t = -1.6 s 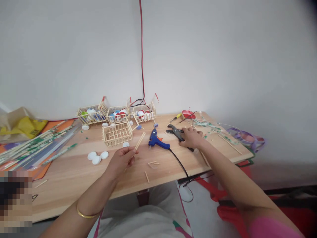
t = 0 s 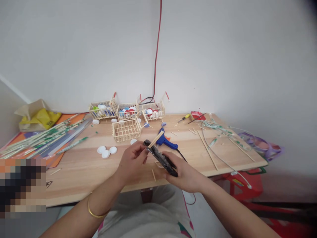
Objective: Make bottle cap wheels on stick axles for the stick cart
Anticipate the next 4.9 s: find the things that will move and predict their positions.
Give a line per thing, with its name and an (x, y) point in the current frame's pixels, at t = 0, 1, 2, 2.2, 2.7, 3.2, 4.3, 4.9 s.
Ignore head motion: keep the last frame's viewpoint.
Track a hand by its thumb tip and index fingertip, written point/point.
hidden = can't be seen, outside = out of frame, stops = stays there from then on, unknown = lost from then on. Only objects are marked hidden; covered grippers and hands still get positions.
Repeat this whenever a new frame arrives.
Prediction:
black pipe cutter: (160, 158) (161, 157) (156, 158) (156, 158) (157, 154) stops
thin wooden stick: (154, 140) (145, 157) (150, 146) (150, 146) (150, 144) (141, 155) stops
thin wooden stick: (156, 141) (146, 157) (151, 146) (151, 146) (151, 144) (143, 156) stops
left hand: (150, 149)/(150, 155) (146, 149)/(149, 151) (150, 151)/(147, 157) (150, 150)/(147, 158) (150, 148)/(147, 154) (150, 150)/(146, 155) (148, 152)/(144, 153) (148, 149)/(146, 153)
right hand: (168, 175)/(159, 156) (165, 173)/(163, 170) (160, 175)/(163, 173) (161, 173)/(164, 173) (160, 165)/(162, 165) (159, 163)/(166, 167) (159, 162)/(165, 164) (158, 161)/(164, 168)

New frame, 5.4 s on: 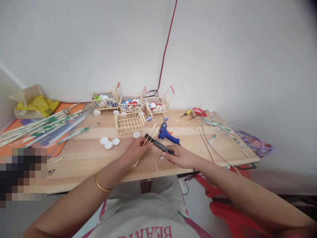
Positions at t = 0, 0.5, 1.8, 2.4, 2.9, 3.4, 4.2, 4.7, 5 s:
black pipe cutter: (159, 145) (161, 146) (164, 146) (163, 146) (160, 146) (181, 126) (178, 122) (169, 146) (164, 147)
thin wooden stick: (148, 138) (150, 138) (148, 132) (149, 134) (150, 135) (146, 141) (155, 137) (150, 141) (148, 146)
thin wooden stick: (146, 147) (148, 148) (150, 146) (150, 148) (149, 145) (148, 142) (156, 137) (151, 142) (149, 147)
right hand: (162, 154)/(165, 158) (163, 156)/(167, 158) (166, 157)/(165, 155) (165, 155)/(167, 158) (159, 153)/(169, 160) (169, 142)/(172, 144) (171, 135)/(171, 137) (171, 161)/(168, 158) (167, 160)/(163, 155)

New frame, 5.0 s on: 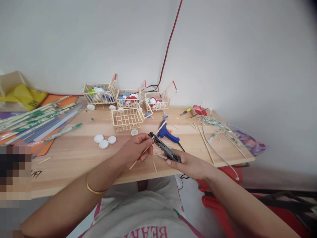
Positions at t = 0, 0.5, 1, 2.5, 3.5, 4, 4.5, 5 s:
black pipe cutter: (164, 147) (161, 146) (160, 146) (155, 143) (192, 132) (192, 136) stops
thin wooden stick: (147, 147) (144, 148) (144, 149) (137, 153) (145, 146) (145, 140) (149, 140) (145, 139)
thin wooden stick: (148, 147) (145, 148) (145, 149) (139, 154) (147, 147) (148, 140) (151, 140) (147, 139)
left hand: (155, 140)/(151, 145) (153, 142)/(150, 146) (152, 143)/(150, 147) (148, 143)/(145, 143) (148, 137)/(147, 133) (149, 136)/(148, 129) (153, 141)/(155, 133) (149, 135)/(147, 133)
right hand: (167, 162)/(162, 155) (164, 158)/(164, 160) (162, 155)/(166, 162) (154, 152)/(167, 156) (189, 133)/(195, 125) (149, 152)/(150, 156) (146, 150)/(147, 154) (149, 155)/(150, 150)

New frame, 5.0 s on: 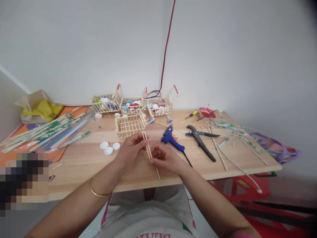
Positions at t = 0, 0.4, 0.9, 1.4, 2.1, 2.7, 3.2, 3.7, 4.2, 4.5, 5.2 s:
thin wooden stick: (146, 145) (133, 140) (131, 140) (134, 143) (143, 145) (149, 149) (151, 151) (149, 152) (153, 143) stops
thin wooden stick: (149, 145) (143, 129) (138, 124) (138, 124) (144, 144) (150, 147) (151, 150) (152, 151) (158, 145) stops
left hand: (150, 141)/(148, 139) (132, 130)/(135, 132) (127, 130)/(131, 133) (128, 131)/(133, 134) (141, 134)/(142, 139) (152, 144)/(151, 142) (151, 146)/(149, 136) (150, 145)/(150, 142) (150, 149)/(155, 144) (149, 146)/(151, 146) (128, 134)/(128, 131)
right hand: (150, 161)/(152, 157) (150, 141)/(150, 142) (142, 131)/(142, 135) (140, 130)/(141, 133) (152, 151)/(149, 149) (154, 155)/(150, 156) (156, 156)/(152, 156) (158, 154)/(153, 153) (157, 156)/(154, 154) (155, 157)/(153, 157) (155, 157)/(153, 158)

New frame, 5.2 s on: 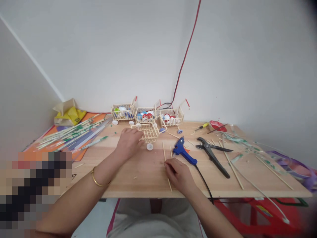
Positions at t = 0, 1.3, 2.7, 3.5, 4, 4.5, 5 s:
blue hot glue gun: (182, 151) (182, 151) (182, 146) (183, 131) (181, 133) (179, 134) (210, 121)
empty stick cart basket: (145, 133) (122, 129) stops
white bottle cap: (150, 147) (150, 147) (150, 147) (157, 139) (164, 147) (168, 159) (165, 150)
short wooden stick offcut: (173, 135) (173, 135) (173, 135) (172, 133) (170, 138) (167, 143) (187, 148)
left hand: (142, 141)/(142, 138) (115, 133)/(118, 132) (150, 148)/(151, 147) (160, 142)/(159, 138) (167, 150)/(167, 147) (170, 165)/(171, 158) (168, 156)/(168, 151)
right hand: (167, 166)/(165, 166) (166, 165)/(164, 166) (186, 154)/(186, 150) (183, 134)/(177, 139) unknown

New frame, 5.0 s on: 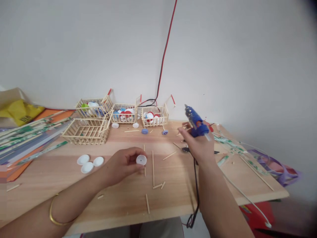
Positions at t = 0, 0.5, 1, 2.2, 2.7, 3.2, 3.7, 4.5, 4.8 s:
blue hot glue gun: (196, 122) (203, 120) hidden (153, 153) (155, 152) (154, 152) (153, 153) (154, 146) (155, 142)
white bottle cap: (142, 160) (140, 156) (135, 150) (132, 148) (132, 147) (132, 148) (130, 146) (132, 144) (130, 143)
left hand: (144, 168)/(145, 160) (143, 164)/(143, 154) (139, 156)/(140, 146) (135, 151)/(136, 142) (135, 153)/(138, 142) (134, 154)/(135, 144) (133, 151)/(136, 143) (134, 150)/(135, 139) (133, 150)/(132, 139)
right hand: (180, 129)/(186, 126) (195, 121)/(193, 124) unknown

